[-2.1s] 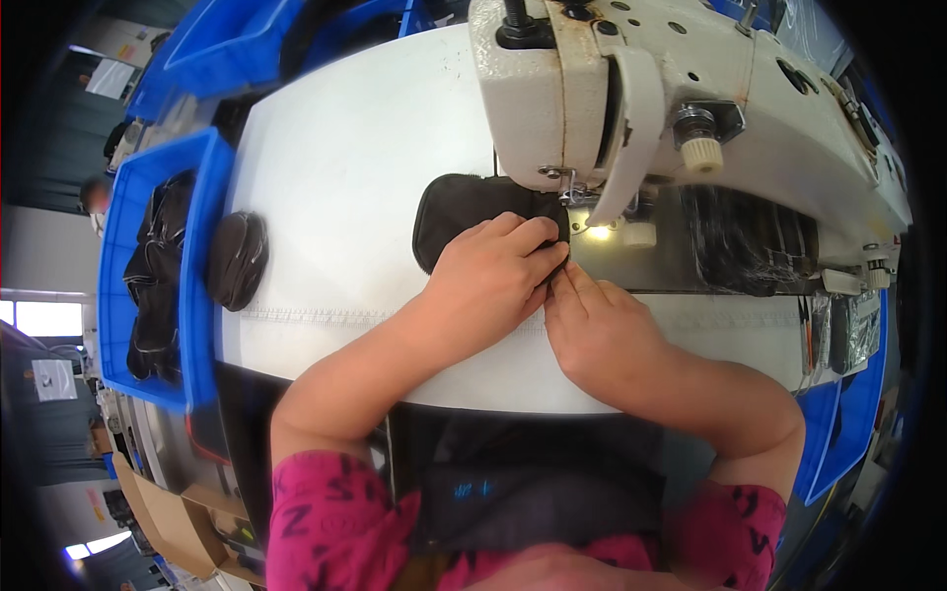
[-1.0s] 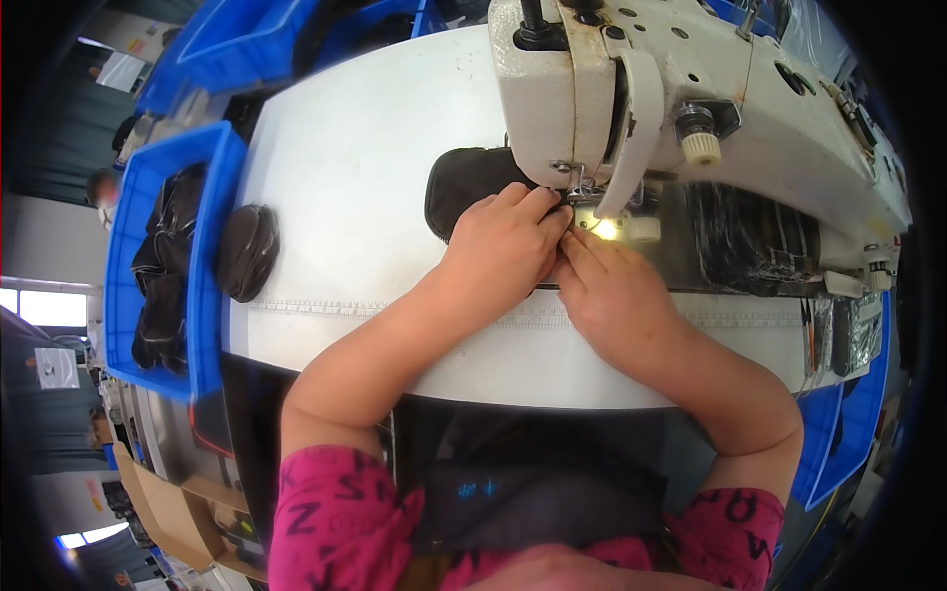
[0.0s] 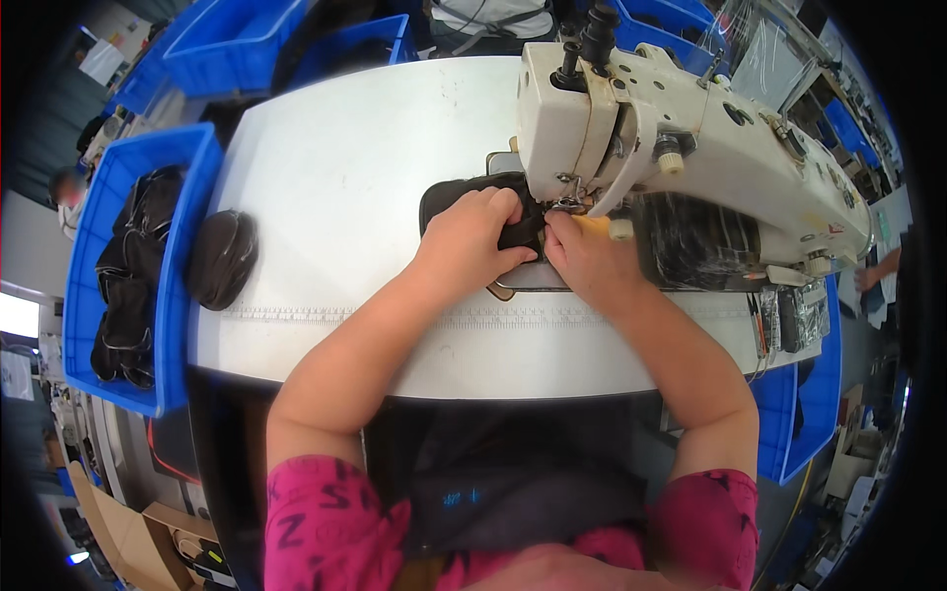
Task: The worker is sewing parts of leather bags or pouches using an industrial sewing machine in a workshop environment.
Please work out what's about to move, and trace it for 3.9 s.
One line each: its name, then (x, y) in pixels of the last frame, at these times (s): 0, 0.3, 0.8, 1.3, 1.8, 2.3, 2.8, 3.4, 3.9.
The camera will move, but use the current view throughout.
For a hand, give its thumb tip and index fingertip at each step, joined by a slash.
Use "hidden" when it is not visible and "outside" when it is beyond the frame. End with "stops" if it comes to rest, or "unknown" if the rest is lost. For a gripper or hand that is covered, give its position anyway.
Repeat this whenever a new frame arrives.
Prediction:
left hand: (522, 241)/(513, 224) (509, 232)/(529, 211) (523, 238)/(529, 218) (525, 233)/(533, 215) (520, 228)/(531, 218) (510, 242)/(525, 234) (513, 240)/(527, 232) (514, 233)/(528, 222) (517, 231)/(527, 224)
right hand: (552, 232)/(557, 227) (553, 234)/(554, 232) (548, 235)/(553, 232) (555, 236)/(556, 236) (557, 263)/(549, 246) (562, 290)/(547, 262) (560, 292)/(538, 260) (562, 284)/(537, 250) (560, 284)/(537, 249)

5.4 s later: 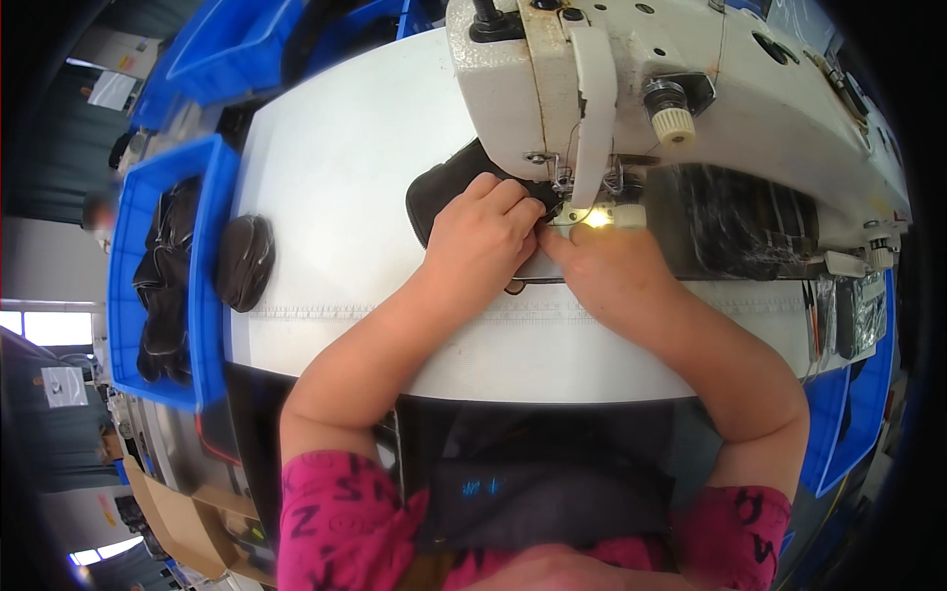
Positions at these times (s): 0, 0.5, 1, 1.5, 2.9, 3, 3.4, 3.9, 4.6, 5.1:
black fabric pouch: (478, 194) (478, 196) (478, 191) (478, 189) (500, 223) (501, 223) (501, 223) (498, 223) (505, 234) (506, 240)
left hand: (524, 233)/(532, 215) (524, 232)/(545, 209) (521, 240)/(547, 218) (531, 225)/(550, 206) (493, 239)/(524, 207) (492, 232)/(524, 209) (493, 217)/(521, 210) (517, 257)/(547, 223) (522, 266)/(548, 227) (512, 252)/(540, 222)
right hand: (576, 258)/(550, 228) (572, 261)/(552, 232) (591, 252)/(572, 223) (595, 242)/(573, 216) (567, 270)/(552, 243) (551, 278)/(532, 252) (547, 266)/(532, 244) (546, 290)/(543, 276) (562, 307)/(564, 291) (558, 308)/(560, 292)

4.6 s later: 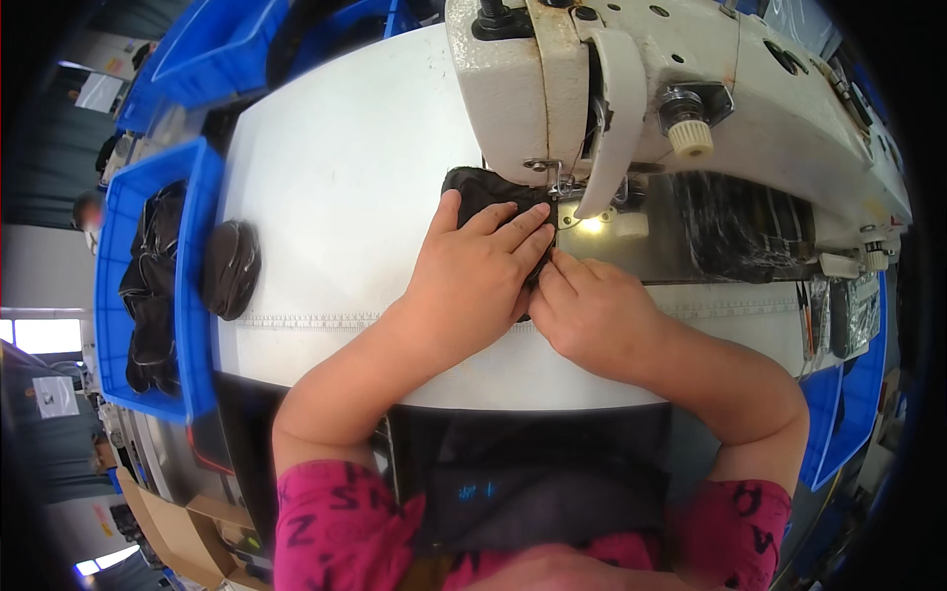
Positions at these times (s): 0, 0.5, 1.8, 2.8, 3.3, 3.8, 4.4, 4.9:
black fabric pouch: (496, 239) (497, 245) (496, 232) (493, 216) (498, 210) stops
left hand: (514, 271)/(540, 231) (504, 257)/(532, 226) (528, 285)/(544, 238) (532, 254)/(541, 216) (511, 260)/(523, 254) (526, 250)/(539, 229) (520, 267)/(551, 240) (525, 266)/(553, 235)
right hand: (555, 312)/(557, 296) (551, 313)/(553, 297) (567, 313)/(561, 284) (575, 297)/(565, 264) (572, 294)/(566, 271) (568, 294)/(563, 275) (575, 304)/(566, 285) (574, 296)/(567, 280)

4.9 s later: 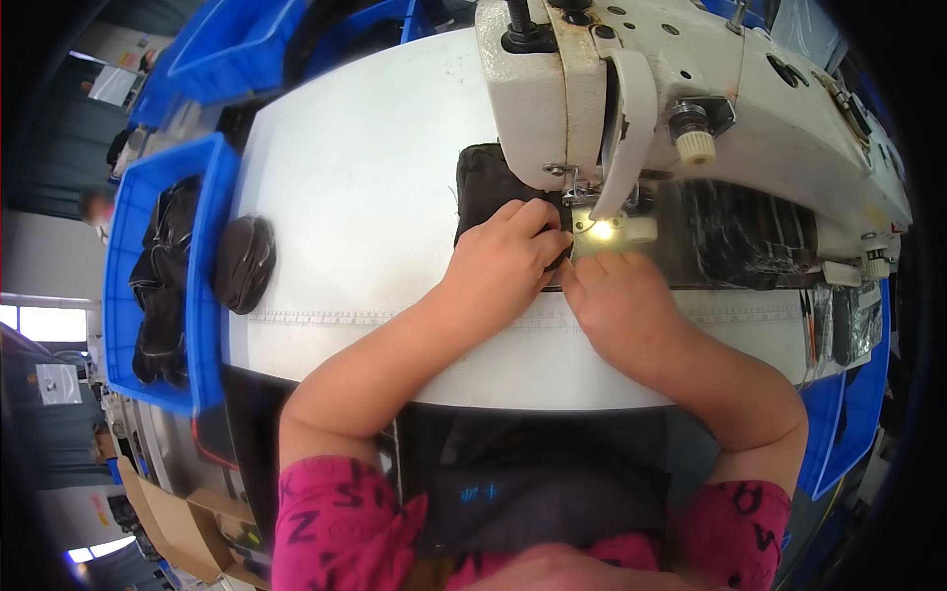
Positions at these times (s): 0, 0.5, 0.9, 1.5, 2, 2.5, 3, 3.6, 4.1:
black fabric pouch: (511, 208) (510, 197) (510, 194) (498, 189) (496, 185) (496, 189) (484, 196) (486, 189) (484, 216)
left hand: (538, 269)/(567, 240) (538, 251)/(559, 232) (533, 255)/(560, 235) (537, 248)/(548, 231) (531, 245)/(551, 218) (526, 251)/(555, 223) (538, 249)/(558, 217) (528, 242)/(553, 221) (550, 251)/(558, 222)
right hand: (585, 300)/(579, 284) (585, 285)/(576, 261) (580, 290)/(569, 263) (583, 276)/(570, 248) (585, 278)/(563, 239) (585, 279)/(563, 246) (589, 274)/(567, 238) (586, 275)/(568, 243) (596, 270)/(580, 238)

